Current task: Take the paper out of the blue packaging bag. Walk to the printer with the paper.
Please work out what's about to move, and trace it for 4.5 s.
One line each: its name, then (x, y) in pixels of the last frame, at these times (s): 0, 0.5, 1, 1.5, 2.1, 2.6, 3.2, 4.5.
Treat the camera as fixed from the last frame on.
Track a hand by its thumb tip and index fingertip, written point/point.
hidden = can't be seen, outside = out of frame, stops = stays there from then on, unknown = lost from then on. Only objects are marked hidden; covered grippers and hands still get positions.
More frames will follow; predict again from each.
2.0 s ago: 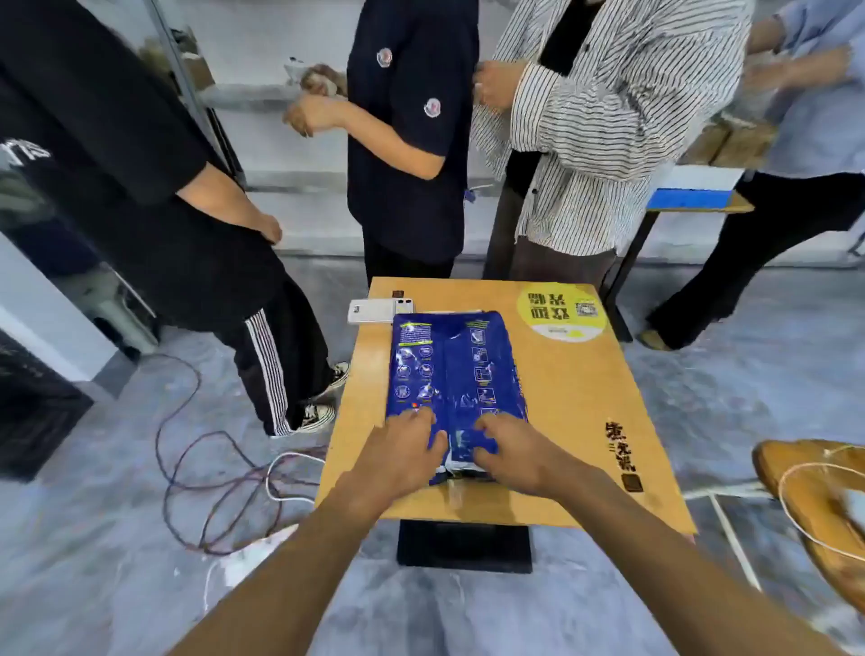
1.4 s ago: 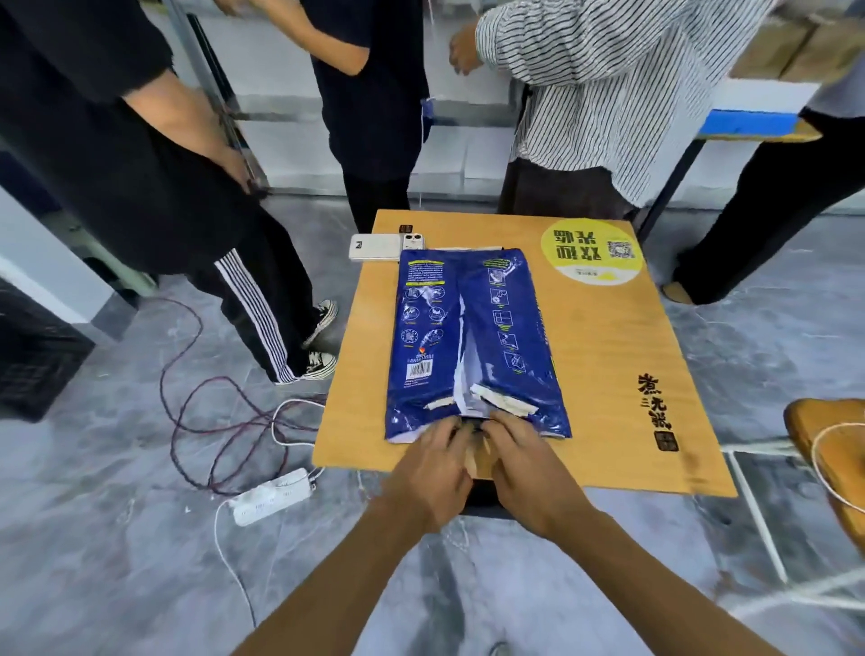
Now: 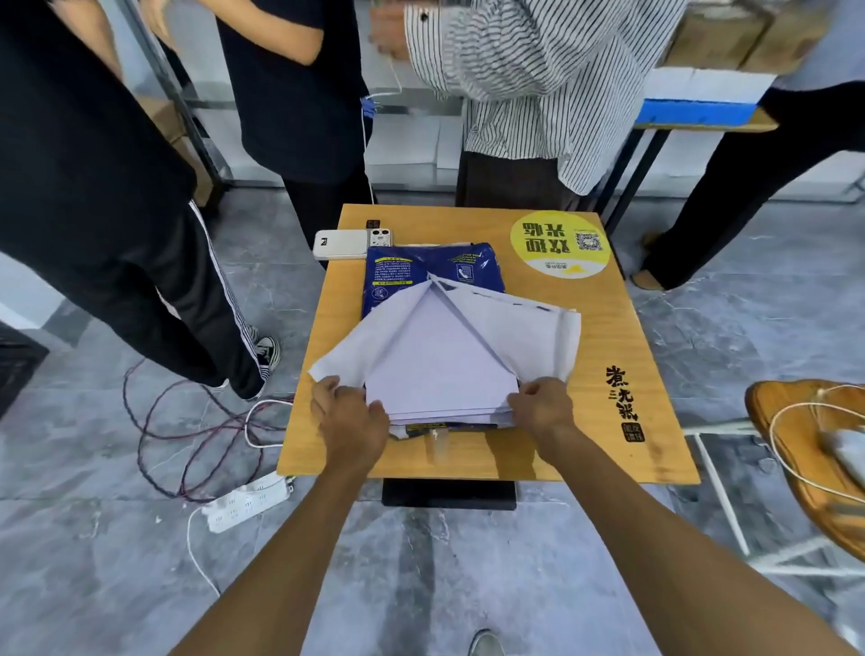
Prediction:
blue paper packaging bag: (435, 333) (430, 357) (430, 357) (430, 357) (430, 357) (430, 357) hidden hidden
stack of white paper: (439, 358) (436, 385) (436, 416) (435, 457) (471, 540) outside hidden hidden
left hand: (372, 404)/(363, 409) (374, 437)/(357, 420) (383, 457)/(348, 416) (380, 496)/(365, 449) (371, 600)/(368, 536) outside unknown
right hand: (517, 401)/(516, 401) (502, 435)/(509, 418) (494, 465)/(506, 423) (499, 502)/(507, 459) (596, 610)/(577, 508) (267, 547)/(189, 372) unknown

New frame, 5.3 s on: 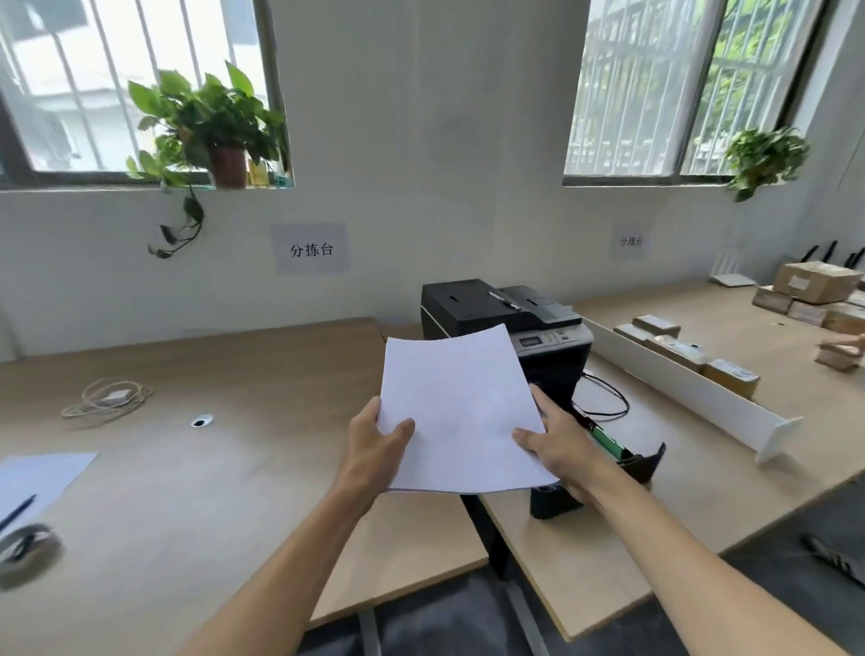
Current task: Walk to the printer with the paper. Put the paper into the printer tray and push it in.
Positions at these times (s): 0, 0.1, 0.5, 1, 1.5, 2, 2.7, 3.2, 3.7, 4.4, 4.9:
stack of white paper: (461, 410) (449, 399) (409, 360) (393, 387) (396, 419) (386, 387) (450, 377) (568, 385) (583, 427) (581, 426) (567, 427)
left hand: (408, 421)/(410, 412) (402, 413)/(402, 407) (373, 391)/(369, 387) (359, 433)/(353, 419) (364, 467)/(359, 460) (354, 422)/(354, 418) (418, 398)/(406, 373) (538, 401)/(524, 382) (557, 441)/(548, 428) (564, 444)/(536, 439) (550, 444)/(522, 435)
right hand: (516, 433)/(506, 392) (502, 422)/(494, 385) (457, 384)/(455, 365) (425, 422)/(418, 408) (426, 466)/(417, 451) (422, 413)/(420, 404) (491, 394)/(483, 360) (603, 398)/(589, 368) (615, 437)/(599, 417) (613, 435)/(596, 419) (592, 434)/(586, 413)

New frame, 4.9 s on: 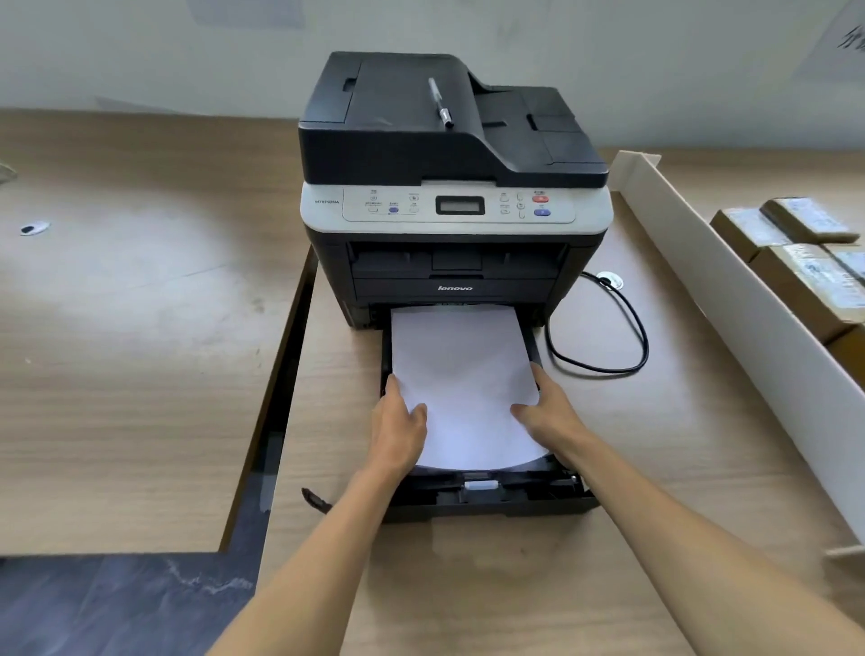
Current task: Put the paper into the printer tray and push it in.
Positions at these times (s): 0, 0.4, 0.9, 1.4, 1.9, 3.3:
black printer paper tray: (466, 419) (466, 419) (466, 419) (466, 419) (466, 419) (454, 324)
left hand: (420, 405)/(387, 374) (425, 418)/(391, 376) (400, 430)/(386, 402) (406, 437)/(389, 411) (369, 430)/(364, 416) (394, 322)/(312, 286)
right hand: (514, 407)/(533, 363) (515, 412)/(533, 367) (541, 429)/(553, 410) (545, 430)/(541, 427) (582, 428)/(589, 417) (521, 325)/(564, 297)

